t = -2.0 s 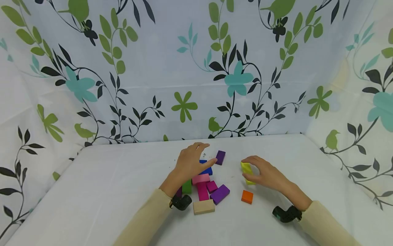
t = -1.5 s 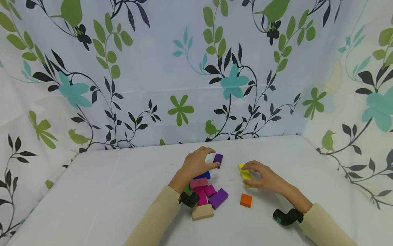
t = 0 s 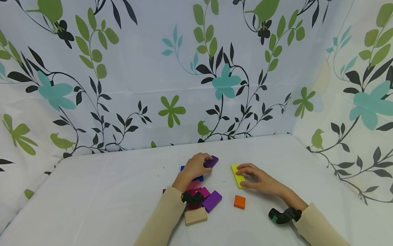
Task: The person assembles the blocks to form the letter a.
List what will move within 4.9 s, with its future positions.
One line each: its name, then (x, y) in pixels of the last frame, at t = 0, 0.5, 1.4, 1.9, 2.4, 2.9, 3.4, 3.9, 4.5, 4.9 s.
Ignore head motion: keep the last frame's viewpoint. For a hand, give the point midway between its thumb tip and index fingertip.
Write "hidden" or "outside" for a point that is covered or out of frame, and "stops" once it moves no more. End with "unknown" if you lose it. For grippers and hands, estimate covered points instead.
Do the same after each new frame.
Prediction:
dark purple block: (211, 162) (214, 165) (221, 167) stops
blue block: (184, 168) (184, 168) (184, 168) (184, 168) (184, 168) (184, 168) (184, 168) (184, 168) (184, 168) (194, 173)
left hand: (209, 164) (209, 166) (215, 167) (216, 167) (217, 167) (217, 167) (210, 168) (201, 169) (188, 170) (188, 169)

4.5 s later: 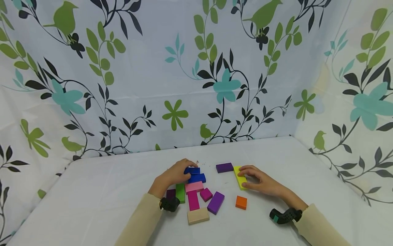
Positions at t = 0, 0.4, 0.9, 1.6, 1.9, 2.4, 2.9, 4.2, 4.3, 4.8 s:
blue block: (193, 171) (193, 170) (194, 169) (197, 168) (198, 167) (201, 165) (208, 164) (216, 174) (216, 175) (212, 172)
left hand: (191, 171) (190, 170) (192, 170) (194, 168) (195, 167) (198, 167) (204, 167) (213, 174) (213, 175) (209, 174)

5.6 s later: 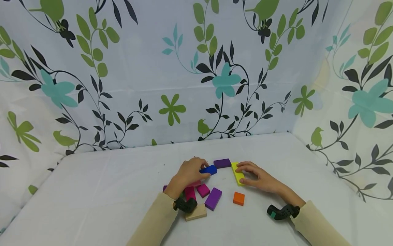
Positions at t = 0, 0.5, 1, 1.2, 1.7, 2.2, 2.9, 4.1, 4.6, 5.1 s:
left hand: (206, 171) (206, 170) (205, 169) (205, 169) (205, 169) (207, 168) (214, 168) (235, 189) (234, 197) (235, 195)

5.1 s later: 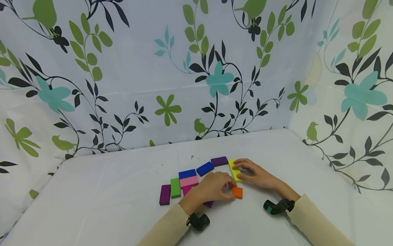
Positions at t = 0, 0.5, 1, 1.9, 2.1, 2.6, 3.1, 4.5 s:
orange square block: (237, 193) (240, 190) (241, 188) stops
bright violet block: (209, 204) (209, 204) (209, 204) (209, 204) (209, 204) (209, 204) (209, 204) (215, 192)
left hand: (232, 192) (234, 190) (235, 189) (235, 187) (236, 186) (234, 186) (223, 184) (216, 192)

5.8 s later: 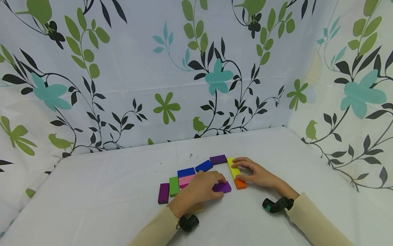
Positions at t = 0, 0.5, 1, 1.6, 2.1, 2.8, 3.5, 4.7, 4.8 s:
left hand: (221, 188) (225, 187) (227, 187) (228, 186) (227, 186) (215, 185) (202, 188) (194, 207) (194, 207)

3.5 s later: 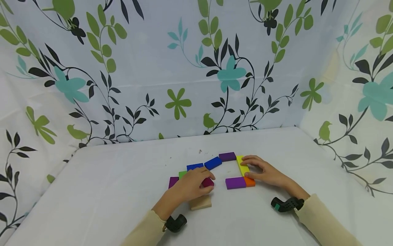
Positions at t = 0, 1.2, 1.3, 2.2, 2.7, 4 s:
natural wood block: (201, 203) (203, 201) (203, 201) (216, 195) (217, 190) (217, 190)
left hand: (211, 184) (203, 201) (203, 201) (214, 196) (216, 190) (216, 191)

